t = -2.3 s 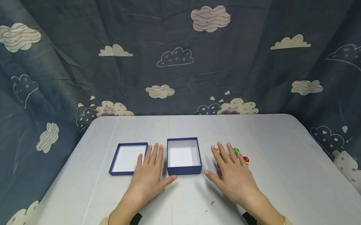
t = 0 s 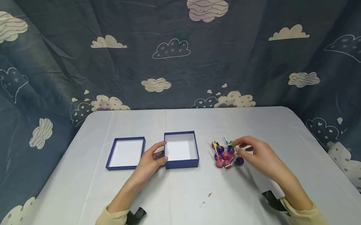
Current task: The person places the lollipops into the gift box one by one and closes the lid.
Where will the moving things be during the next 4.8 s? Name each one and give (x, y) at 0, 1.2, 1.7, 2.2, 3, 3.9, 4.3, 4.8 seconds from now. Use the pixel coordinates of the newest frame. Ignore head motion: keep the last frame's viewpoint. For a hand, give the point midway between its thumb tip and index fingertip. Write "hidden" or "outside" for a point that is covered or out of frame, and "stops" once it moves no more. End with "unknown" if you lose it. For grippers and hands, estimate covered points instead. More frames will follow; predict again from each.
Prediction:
purple lollipop: (239, 161) (239, 161) (239, 163) (240, 162) (240, 156) (227, 149) (221, 147) (214, 143)
right hand: (239, 146) (243, 160) (241, 161) (241, 161) (241, 154) (228, 149) (223, 145) (217, 143)

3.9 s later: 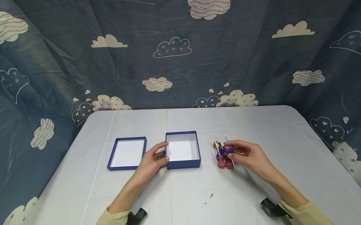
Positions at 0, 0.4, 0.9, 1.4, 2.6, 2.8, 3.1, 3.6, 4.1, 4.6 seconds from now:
purple lollipop: (229, 150) (223, 147) (215, 144) (207, 139) (181, 135) (178, 137) (173, 141) (172, 145) (171, 148) (171, 149)
right hand: (230, 149) (226, 146) (219, 144) (211, 140) (185, 135) (182, 137) (179, 141) (177, 144) (176, 148) (176, 148)

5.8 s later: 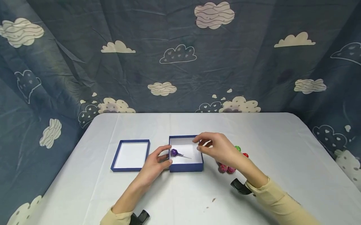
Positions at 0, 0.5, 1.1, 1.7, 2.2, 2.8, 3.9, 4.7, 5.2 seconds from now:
pink lollipop: (231, 169) (231, 169) (231, 169) (233, 169) (233, 169) (233, 169) (229, 160) (209, 149) (197, 146)
right hand: (200, 145) (216, 154) (233, 168) (238, 169) (237, 168) (236, 169) (229, 160) (212, 149) (199, 146)

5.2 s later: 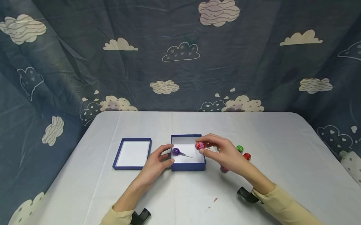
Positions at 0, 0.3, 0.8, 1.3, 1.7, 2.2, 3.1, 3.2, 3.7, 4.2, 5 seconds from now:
pink lollipop: (200, 146) (190, 145) (181, 148) (178, 151) (177, 157) (176, 161) stops
right hand: (202, 146) (193, 145) (185, 149) (182, 152) (182, 157) (182, 161) (184, 158) (185, 155) (192, 150) (211, 152) (230, 164)

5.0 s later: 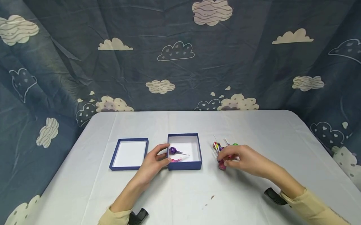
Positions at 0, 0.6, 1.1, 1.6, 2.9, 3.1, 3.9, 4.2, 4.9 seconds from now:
pink lollipop: (222, 166) (223, 166) (223, 171) (218, 171) (209, 161) (207, 155) (193, 143) (186, 142) (177, 147)
right hand: (226, 161) (226, 165) (227, 171) (221, 171) (212, 161) (211, 155) (196, 143) (190, 142) (181, 148)

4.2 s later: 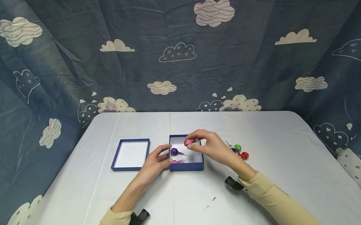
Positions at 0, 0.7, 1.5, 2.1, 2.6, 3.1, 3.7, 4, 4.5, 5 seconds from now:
pink lollipop: (188, 143) (178, 149) (177, 157) stops
right hand: (191, 143) (183, 149) (182, 157) (181, 157) (180, 152) (187, 150) (208, 149) (221, 150) (239, 151) (250, 153)

